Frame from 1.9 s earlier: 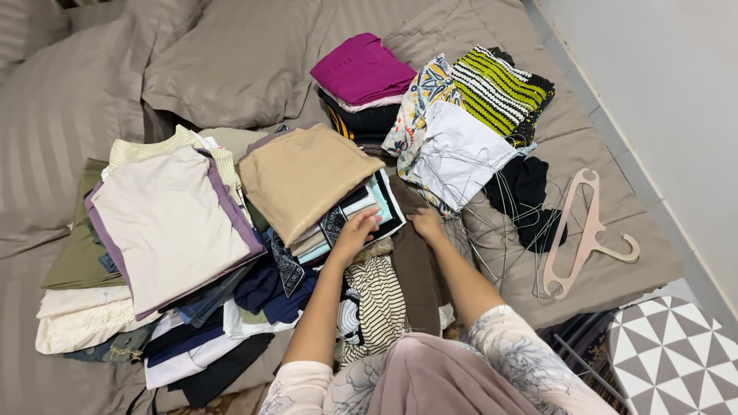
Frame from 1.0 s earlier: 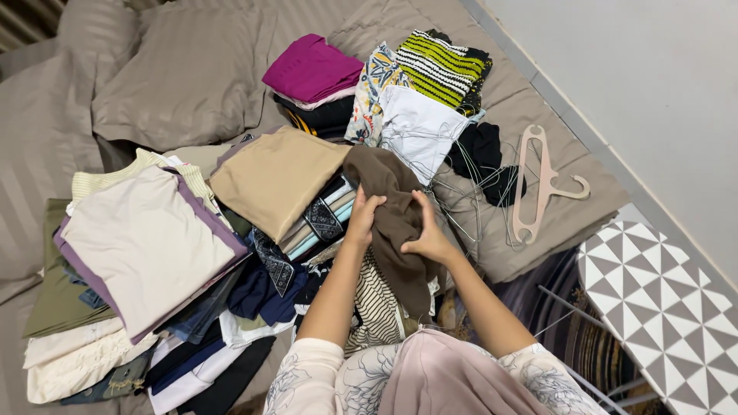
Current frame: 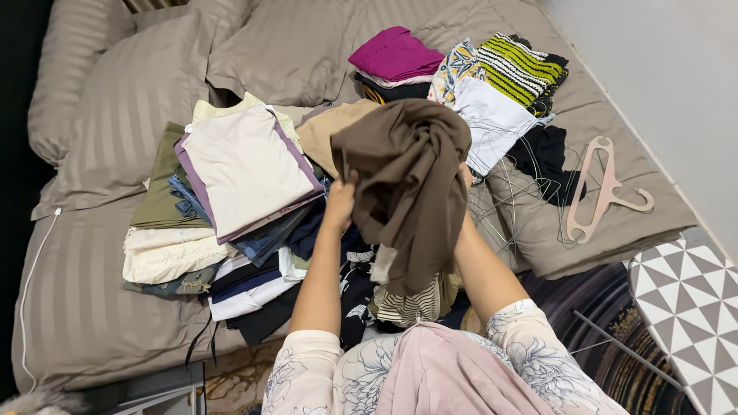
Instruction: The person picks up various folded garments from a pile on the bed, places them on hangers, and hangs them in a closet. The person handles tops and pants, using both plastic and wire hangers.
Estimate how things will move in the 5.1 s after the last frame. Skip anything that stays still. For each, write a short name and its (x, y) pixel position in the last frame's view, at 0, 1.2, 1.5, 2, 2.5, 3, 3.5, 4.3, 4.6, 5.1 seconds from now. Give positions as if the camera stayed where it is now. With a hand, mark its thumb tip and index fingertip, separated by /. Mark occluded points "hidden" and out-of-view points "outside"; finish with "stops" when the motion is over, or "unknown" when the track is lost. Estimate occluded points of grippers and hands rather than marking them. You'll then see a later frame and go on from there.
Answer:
brown long-sleeved top: (409, 184) (405, 230) (411, 226) (445, 201) (449, 194) (443, 186) (427, 184) (428, 182) (431, 182) (431, 190)
thin wire hanger: hidden hidden hidden hidden hidden (486, 206) (476, 200) (503, 188) (491, 174) (527, 173)
left hand: (354, 174)/(358, 172) (364, 181)/(373, 171) (385, 171)/(382, 156) (435, 151)/(431, 137) (427, 158)/(428, 139) (400, 155)/(397, 137) (372, 163)/(367, 146) (370, 165)/(366, 147) stops
right hand: (440, 166)/(418, 150) (454, 178)/(455, 176) (441, 216)/(438, 208) (537, 203)/(540, 204) (561, 222)/(570, 222) (504, 187)/(508, 182) (485, 184)/(493, 179) (552, 152)/(552, 149) (526, 143)/(517, 137) (626, 141)/(628, 129)

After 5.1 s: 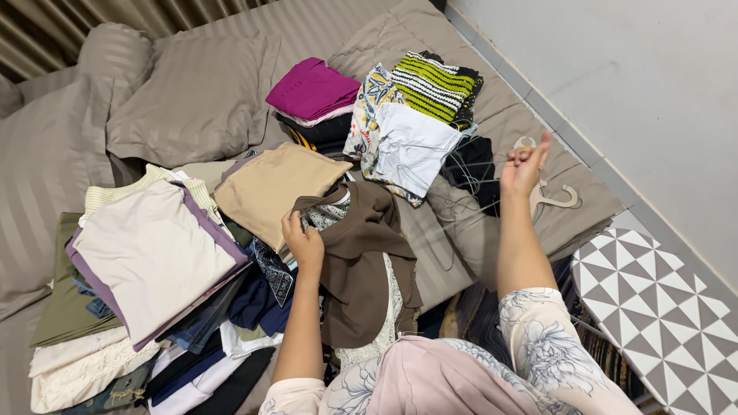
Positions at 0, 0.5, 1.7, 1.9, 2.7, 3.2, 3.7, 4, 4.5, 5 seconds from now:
brown long-sleeved top: (360, 261) (370, 267) (365, 185) (365, 185) (365, 185) (361, 236) (337, 393) outside outside outside
thin wire hanger: (467, 190) (461, 190) (450, 178) (457, 176) (456, 172) (422, 141) (429, 179) (435, 236) (489, 355) outside
left hand: (306, 228)/(299, 209) (327, 230)/(321, 210) (407, 161)/(411, 161) (428, 164)/(427, 164) (393, 160)/(384, 146) (321, 195)/(319, 191) (364, 209)/(364, 201) (375, 251)/(380, 242) (401, 337)/(403, 324) outside
right hand: (548, 145)/(548, 132) (496, 136)/(492, 123) (496, 168)/(496, 168) (489, 177)/(492, 175) (514, 139)/(505, 130) (458, 124)/(447, 129) (460, 137)/(446, 159) (454, 202)/(458, 220) (518, 347)/(521, 345) outside

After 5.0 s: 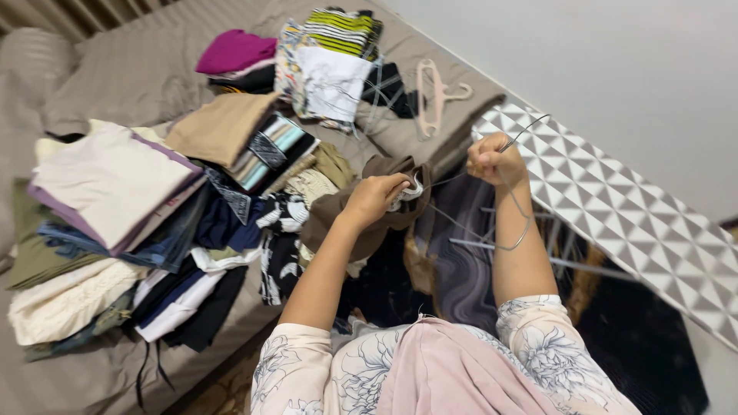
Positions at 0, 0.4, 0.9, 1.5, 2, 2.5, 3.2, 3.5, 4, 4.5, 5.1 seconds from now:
brown long-sleeved top: (369, 219) (428, 299) (445, 316) (472, 310) (490, 316) (491, 333) outside outside outside outside outside
thin wire hanger: (484, 190) (486, 222) (461, 230) (507, 244) (522, 257) (554, 284) outside outside outside outside outside
left hand: (406, 185)/(408, 181) (443, 220)/(443, 215) (437, 209)/(443, 211) (406, 227)/(428, 219) (487, 251)/(495, 246) (519, 258)/(514, 254) (661, 401)/(664, 393) outside outside outside outside
right hand: (485, 160)/(495, 168) (477, 199)/(488, 214) (470, 207)/(468, 233) (526, 233)/(536, 251) (534, 237)/(539, 254) (564, 330)/(574, 326) outside outside outside outside outside

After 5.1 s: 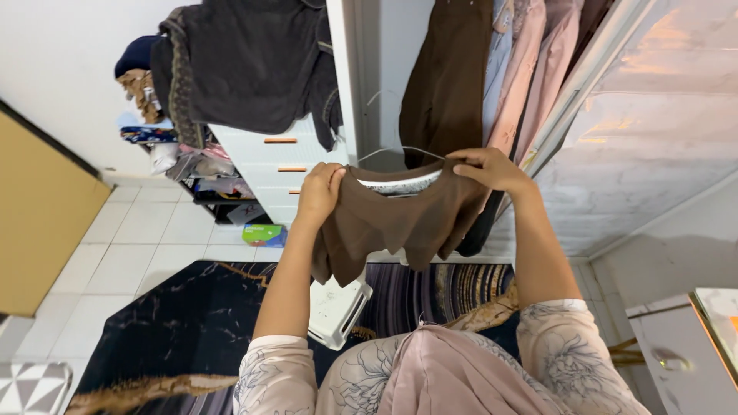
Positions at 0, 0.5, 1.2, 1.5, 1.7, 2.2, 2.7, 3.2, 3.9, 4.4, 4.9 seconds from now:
brown long-sleeved top: (394, 221) (413, 215) (405, 123) (395, 95) (396, 66) (429, 49) (432, 53) (432, 58) (426, 82) (432, 102) (432, 102)
thin wire hanger: (398, 146) (413, 139) (422, 48) (411, 13) outside outside outside outside hidden hidden hidden
left hand: (342, 169)/(341, 168) (373, 152)/(371, 142) (441, 145)/(429, 129) (428, 98)/(415, 85) (425, 70)/(415, 59) (459, 43)/(454, 30) (457, 42)/(453, 32) (447, 86)/(435, 77) (386, 161)/(379, 159) (358, 190)/(356, 188) (319, 248)/(313, 241)
right hand: (459, 171)/(454, 159) (473, 171)/(469, 163) (441, 99)/(442, 93) (424, 60)/(423, 55) (427, 33)/(424, 27) (467, 3)/outside (463, 9)/(465, 4) (452, 49)/(475, 33) (428, 167)/(437, 161) (417, 204)/(428, 188) (378, 222)/(387, 199)

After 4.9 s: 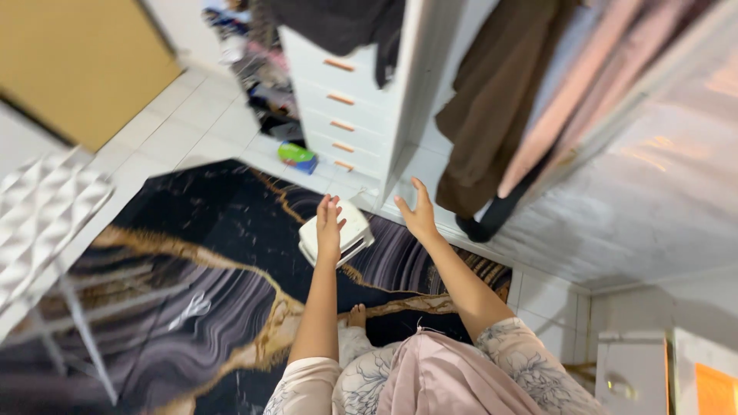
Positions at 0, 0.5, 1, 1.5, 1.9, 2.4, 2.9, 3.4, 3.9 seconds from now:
left hand: (331, 205)/(330, 196) (229, 286)/(222, 275) outside outside outside outside outside outside outside
right hand: (397, 198)/(414, 179) (291, 235)/(294, 212) (121, 398)/(110, 377) outside outside outside outside outside outside

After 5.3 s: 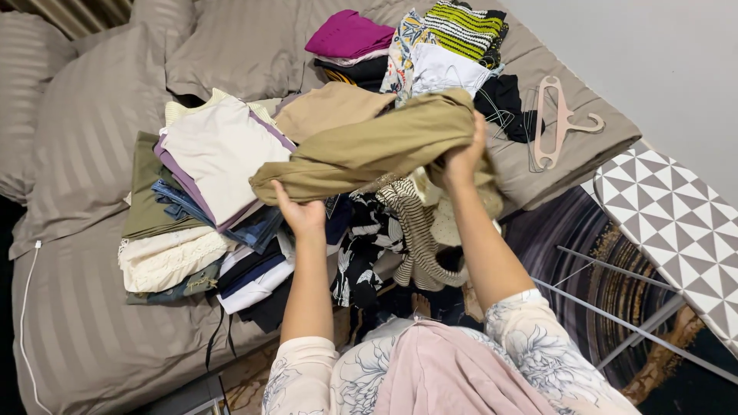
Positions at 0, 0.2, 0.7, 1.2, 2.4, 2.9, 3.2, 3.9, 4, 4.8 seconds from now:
khaki pants: (375, 148) (348, 157) (355, 177) (373, 193) (390, 147) (386, 153) (389, 145) (381, 162) (383, 159) (389, 156)
thin wire hanger: hidden hidden hidden hidden (456, 107) (453, 83) (458, 49) (455, 83) (447, 78) (441, 77)
left hand: (275, 182)/(284, 166) (261, 181)/(266, 166) (390, 194)/(378, 173) (363, 140)/(356, 138) (361, 117)/(362, 117) (361, 124)/(363, 121) (371, 104)/(375, 104) (366, 126)/(371, 125) (365, 127)/(370, 126) (371, 120)/(376, 122)
right hand: (457, 119)/(459, 108) (433, 125)/(413, 117) (382, 173)/(390, 153) (410, 154)/(410, 141) (429, 126)/(434, 126) (446, 77)/(446, 77) (467, 48)/(461, 41) (460, 78)/(458, 72) (449, 78)/(445, 72) (415, 85)/(413, 83)

